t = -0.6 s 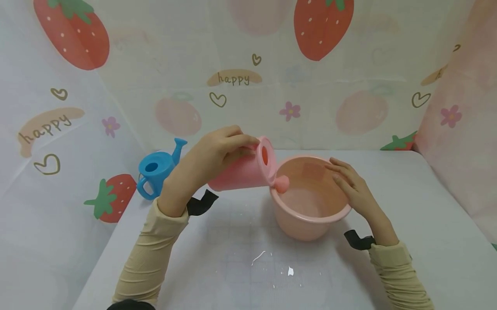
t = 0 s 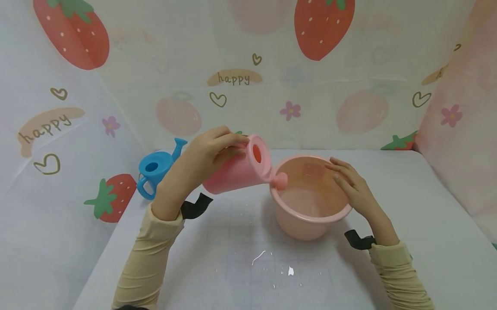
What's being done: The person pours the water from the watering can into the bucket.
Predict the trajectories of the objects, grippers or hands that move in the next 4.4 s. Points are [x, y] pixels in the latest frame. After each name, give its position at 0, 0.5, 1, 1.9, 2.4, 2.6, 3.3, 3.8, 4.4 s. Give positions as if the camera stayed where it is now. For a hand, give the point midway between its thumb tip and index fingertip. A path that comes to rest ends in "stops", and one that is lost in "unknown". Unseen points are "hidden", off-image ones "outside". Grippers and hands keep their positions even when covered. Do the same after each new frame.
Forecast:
pink watering can: [238, 171] [233, 172] [229, 174] [219, 179] [217, 183] [217, 185] [213, 188] [208, 184] [201, 180]
left hand: [241, 151] [234, 153] [225, 154] [209, 160] [203, 163] [201, 166] [192, 173] [186, 174] [180, 176]

